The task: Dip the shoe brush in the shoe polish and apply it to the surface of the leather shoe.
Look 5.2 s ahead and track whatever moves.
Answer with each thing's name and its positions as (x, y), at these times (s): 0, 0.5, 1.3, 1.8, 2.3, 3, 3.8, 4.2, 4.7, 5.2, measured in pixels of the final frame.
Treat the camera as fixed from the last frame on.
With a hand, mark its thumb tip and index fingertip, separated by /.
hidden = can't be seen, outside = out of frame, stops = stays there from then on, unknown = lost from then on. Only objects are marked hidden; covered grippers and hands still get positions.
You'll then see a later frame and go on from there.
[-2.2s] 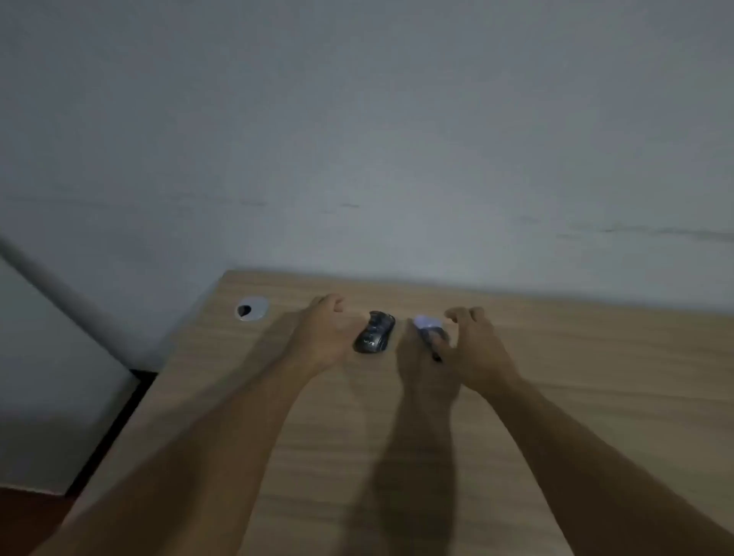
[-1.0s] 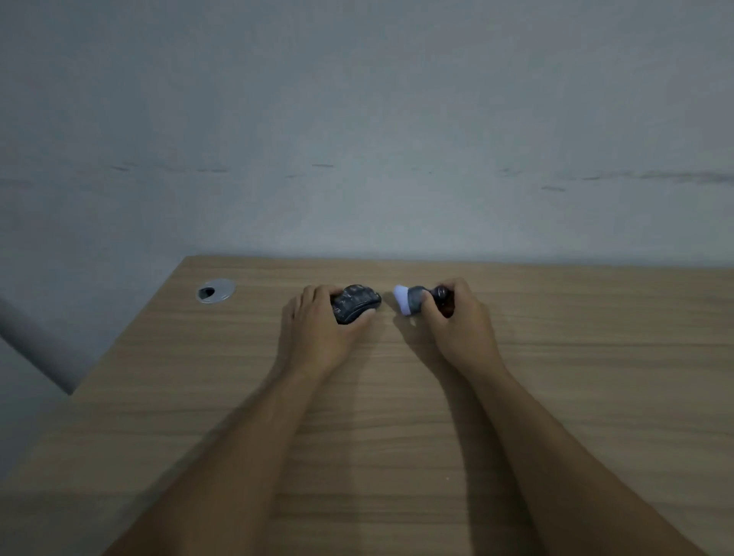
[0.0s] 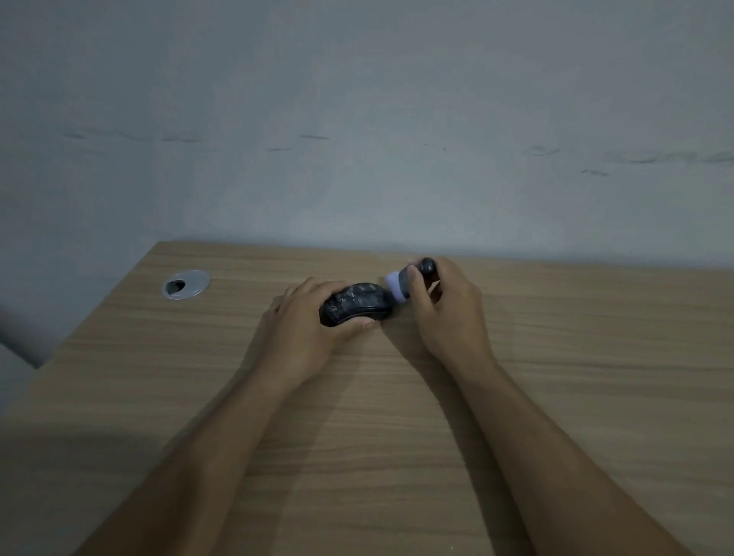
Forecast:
black computer mouse: (357, 304) (358, 308) (355, 310) (353, 308) (350, 308) (345, 300) (327, 290) stops
small black-handled brush with pale purple bristles: (411, 279) (396, 281) (400, 281) (403, 284) (373, 284) (379, 269) (335, 294) (356, 286) (348, 290) (353, 282)
left hand: (374, 316)/(354, 283) (371, 324)/(345, 272) (355, 330)/(340, 280) (364, 328)/(347, 290) (366, 326)/(345, 294) (352, 325)/(340, 288) (342, 320)/(322, 289) (340, 310)/(320, 276) (341, 309)/(318, 272) (347, 313)/(329, 274)
right hand: (415, 269)/(412, 268) (405, 275)/(407, 275) (409, 275)/(414, 281) (408, 275)/(412, 284) (383, 279)/(386, 283) (387, 268)/(388, 264) (350, 296)/(348, 285) (369, 289)/(366, 281) (361, 293)/(356, 281) (365, 286)/(364, 277)

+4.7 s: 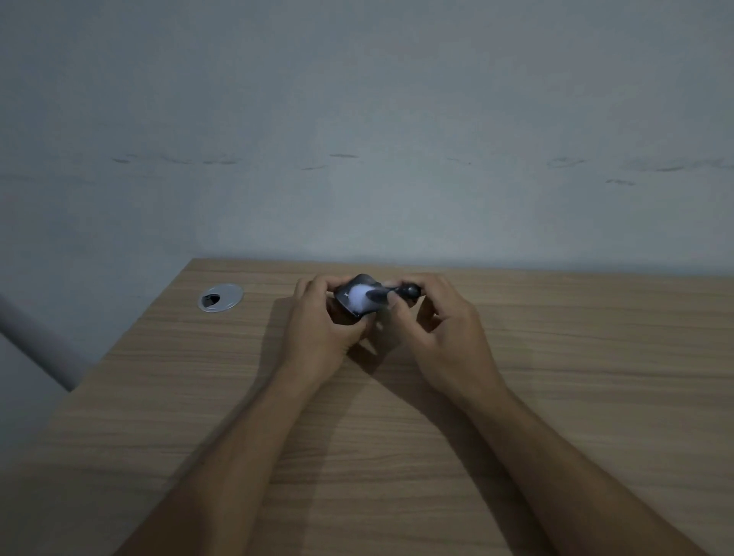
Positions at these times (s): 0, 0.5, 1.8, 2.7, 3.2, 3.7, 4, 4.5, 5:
black computer mouse: (358, 296) (363, 295) (368, 287) (372, 284) (375, 287) (377, 287) (368, 288) stops
small black-handled brush with pale purple bristles: (383, 297) (388, 289) (376, 307) (409, 284) (434, 278) (432, 280) (383, 306) (380, 300) (396, 289)
left hand: (373, 318)/(350, 282) (380, 322)/(361, 284) (367, 311)/(363, 271) (379, 315)/(361, 269) (380, 320)/(365, 270) (385, 317)/(367, 270) (377, 320)/(362, 272) (373, 313)/(356, 271) (381, 307)/(365, 273)
right hand: (395, 301)/(391, 289) (399, 294)/(398, 285) (387, 309)/(381, 298) (420, 286)/(419, 276) (446, 280)/(440, 275) (442, 280)/(437, 281) (398, 302)/(391, 295) (394, 303)/(385, 291) (406, 295)/(402, 280)

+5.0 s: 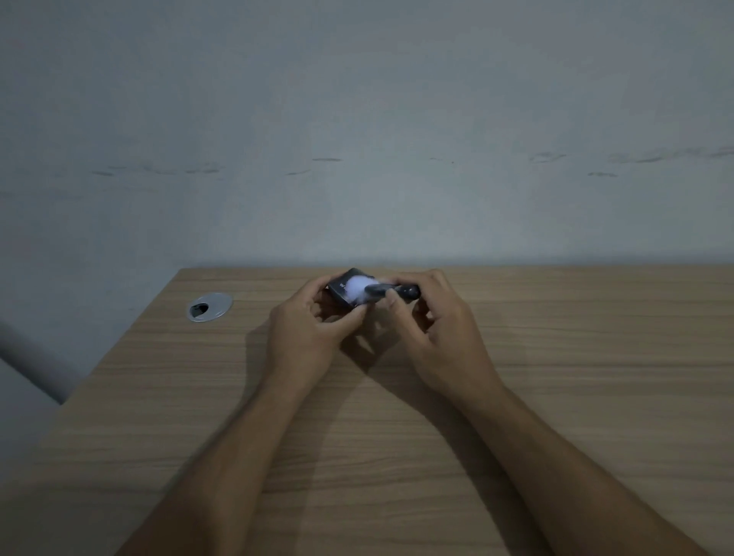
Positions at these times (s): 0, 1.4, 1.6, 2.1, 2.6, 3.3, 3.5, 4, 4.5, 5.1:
black computer mouse: (350, 290) (372, 295) (371, 290) (368, 291) (365, 289) (368, 282) (361, 281) (360, 282) (367, 287) (360, 290)
small black-handled brush with pale purple bristles: (382, 291) (406, 280) (418, 278) (403, 290) (412, 282) (421, 274) (403, 283) (414, 277) (415, 279) (388, 293)
left hand: (368, 310)/(351, 276) (368, 325)/(364, 269) (375, 320)/(359, 269) (374, 320)/(360, 274) (379, 314)/(358, 268) (376, 315)/(355, 265) (372, 307)/(356, 270) (367, 304)/(362, 284) (377, 309)/(365, 283) (372, 312)/(351, 271)
right hand: (392, 297)/(388, 282) (414, 278)/(421, 281) (429, 276)/(429, 279) (414, 283)/(414, 291) (423, 281)/(420, 282) (428, 276)/(425, 271) (415, 282)/(411, 278) (427, 279)/(421, 278) (426, 279)/(419, 281) (401, 292)/(394, 286)

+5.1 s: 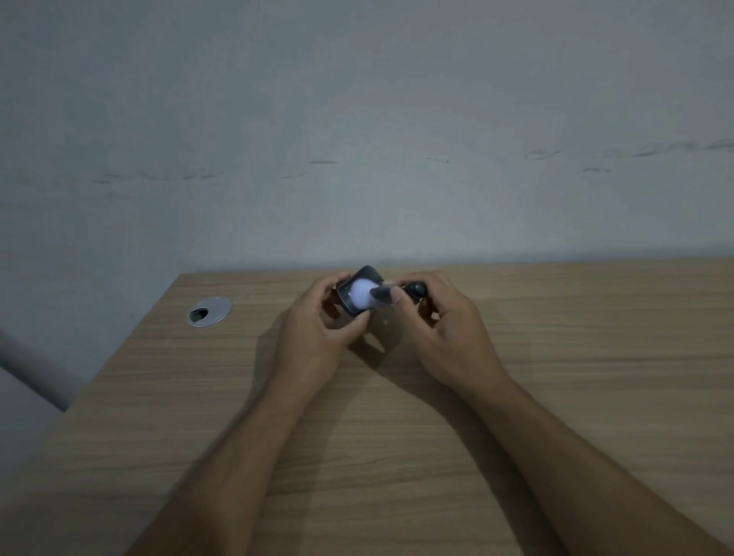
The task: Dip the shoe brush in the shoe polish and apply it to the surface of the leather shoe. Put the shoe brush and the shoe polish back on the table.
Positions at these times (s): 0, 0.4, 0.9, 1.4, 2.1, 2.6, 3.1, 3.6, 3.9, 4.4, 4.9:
black computer mouse: (359, 291) (352, 291) (354, 299) (376, 281) (383, 296) (387, 295) (361, 277) (366, 275) (359, 280) (358, 275) (357, 297)
small black-handled brush with pale purple bristles: (387, 293) (365, 309) (369, 289) (376, 301) (424, 271) (430, 271) (397, 283) (375, 286) (408, 267) (423, 280) (431, 299)
left hand: (371, 313)/(349, 273) (344, 311)/(343, 284) (364, 324)/(354, 289) (365, 320)/(366, 266) (373, 322)/(374, 268) (386, 327)/(372, 272) (359, 295)/(357, 288) (342, 284)/(363, 293) (341, 278)/(365, 291) (350, 280)/(360, 295) (378, 302)/(344, 310)
right hand: (399, 293)/(392, 286) (373, 312)/(368, 296) (381, 303)/(376, 279) (382, 305)/(378, 284) (430, 278)/(427, 259) (438, 272)/(435, 265) (411, 285)/(407, 275) (391, 296)/(387, 275) (417, 276)/(415, 257) (422, 286)/(419, 268) (429, 321)/(424, 287)

